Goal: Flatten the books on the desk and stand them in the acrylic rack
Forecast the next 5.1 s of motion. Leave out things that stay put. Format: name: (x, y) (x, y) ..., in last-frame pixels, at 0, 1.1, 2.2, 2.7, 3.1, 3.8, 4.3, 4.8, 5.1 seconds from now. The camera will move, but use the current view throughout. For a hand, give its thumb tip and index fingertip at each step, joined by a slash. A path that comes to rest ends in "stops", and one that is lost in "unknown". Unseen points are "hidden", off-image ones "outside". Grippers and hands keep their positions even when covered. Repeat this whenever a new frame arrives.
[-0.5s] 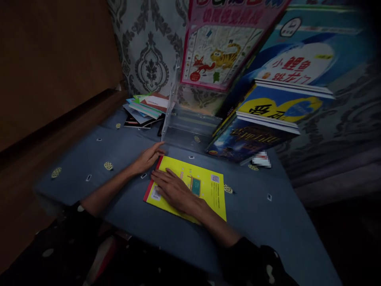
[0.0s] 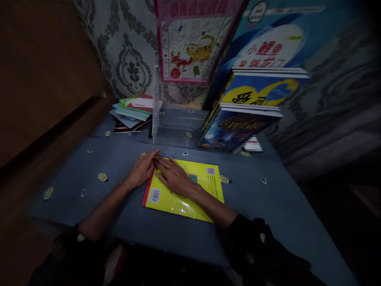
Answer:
yellow workbook with cartoon cover: (185, 188) (185, 188) (185, 188) (185, 188) (185, 188) (218, 175) (185, 198) stops
left hand: (152, 162)/(161, 150) (173, 175)/(172, 160) (225, 214)/(230, 201) (218, 232)/(228, 222) (183, 214)/(204, 207) (182, 153)/(177, 151) (158, 178)/(160, 167) (165, 169)/(165, 158) (168, 166)/(167, 156)
right hand: (156, 174)/(151, 162) (222, 173)/(211, 163) (223, 173)/(211, 164) (220, 176)/(210, 166) (215, 180)/(207, 170) (246, 181)/(228, 164) (205, 181)/(201, 176) (200, 186)/(194, 179) (198, 187)/(193, 181)

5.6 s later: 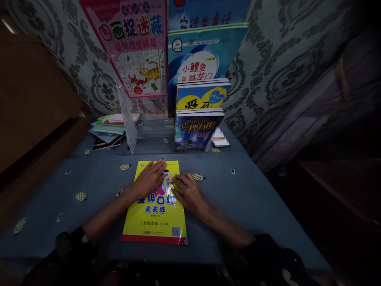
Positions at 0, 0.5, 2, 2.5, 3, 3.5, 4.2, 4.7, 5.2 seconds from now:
left hand: (165, 174)/(167, 164) (174, 172)/(180, 164) (175, 216)/(185, 207) (175, 248)/(185, 237) (171, 236)/(183, 230) (171, 229)/(179, 223) (171, 223)/(177, 221) (171, 230)/(177, 226) (159, 227)/(166, 215)
right hand: (172, 187)/(167, 183) (172, 187)/(167, 182) (175, 175)/(174, 165) (173, 176)/(175, 165) (174, 184)/(171, 172) (182, 211)/(172, 204) (182, 224)/(173, 217) (185, 230)/(174, 227) (188, 236)/(175, 229)

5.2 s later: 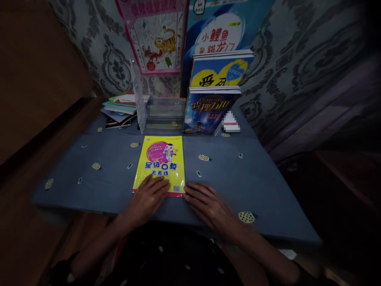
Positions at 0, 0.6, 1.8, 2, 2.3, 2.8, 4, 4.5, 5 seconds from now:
yellow workbook with cartoon cover: (161, 163) (161, 163) (170, 163) (175, 157) (168, 157) (167, 167) stops
left hand: (166, 194)/(172, 186) (145, 172)/(145, 162) (146, 160)/(146, 152) (146, 148)/(146, 146) (140, 128)/(139, 131) (164, 155)/(171, 151) (191, 173)/(204, 172) (191, 184)/(205, 184) (194, 189)/(207, 187)
right hand: (191, 204)/(180, 197) (189, 206)/(179, 200) (211, 185)/(199, 175) (223, 181)/(211, 174) (218, 167)/(213, 174) (202, 175)/(201, 171) (204, 179)/(202, 172) (208, 179)/(204, 169) (181, 160)/(175, 152)

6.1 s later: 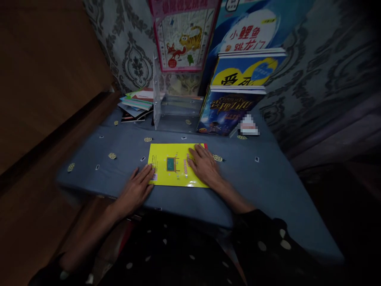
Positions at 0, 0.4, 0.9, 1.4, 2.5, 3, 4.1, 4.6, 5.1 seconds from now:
yellow workbook with cartoon cover: (178, 164) (178, 164) (175, 167) (180, 174) (194, 189) (196, 165) (197, 156) (183, 133) (182, 93)
left hand: (152, 184)/(156, 170) (156, 163)/(156, 152) (161, 151)/(158, 145) (151, 138)/(159, 131) (191, 151)/(183, 154) (187, 144)/(185, 149) (175, 156)/(186, 146) (161, 134)/(168, 130) (153, 101)/(160, 99)
right hand: (188, 158)/(187, 150) (186, 167)/(181, 160) (184, 173)/(183, 161) (201, 165)/(189, 162) (221, 190)/(195, 180) (216, 197)/(205, 186) (212, 167)/(208, 156) (200, 151)/(191, 147) (201, 119)/(191, 118)

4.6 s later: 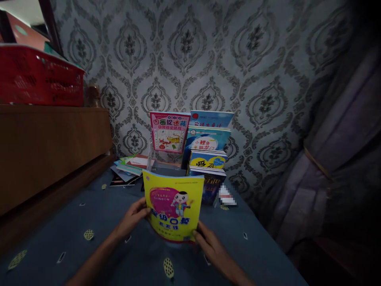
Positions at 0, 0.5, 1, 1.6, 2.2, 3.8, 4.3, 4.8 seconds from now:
yellow workbook with cartoon cover: (173, 207) (172, 176) (156, 105) (150, 108) (157, 108) (174, 117) (172, 121) (170, 123)
left hand: (153, 208)/(158, 202) (150, 180)/(154, 176) (149, 125)/(150, 121) (146, 129)/(147, 125) (150, 125)/(151, 123) unknown
right hand: (189, 229)/(180, 223) (187, 197)/(178, 194) (187, 124)/(183, 127) (179, 123)/(176, 125) (176, 129)/(175, 124) (174, 162)/(169, 153) (177, 171)/(172, 163) (177, 169)/(171, 161)

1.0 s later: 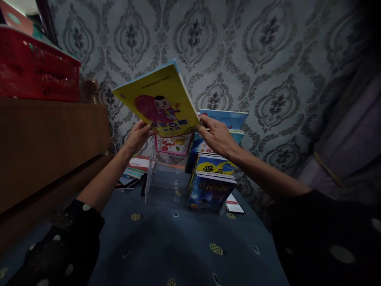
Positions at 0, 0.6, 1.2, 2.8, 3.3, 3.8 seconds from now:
yellow workbook with cartoon cover: (162, 102) (154, 105) (161, 106) (179, 117) (176, 120) (174, 122)
right hand: (197, 125)/(192, 128) (187, 123)/(183, 126) (181, 130)/(180, 124) (178, 165)/(173, 156) (181, 176)/(175, 167) (182, 174)/(175, 164)

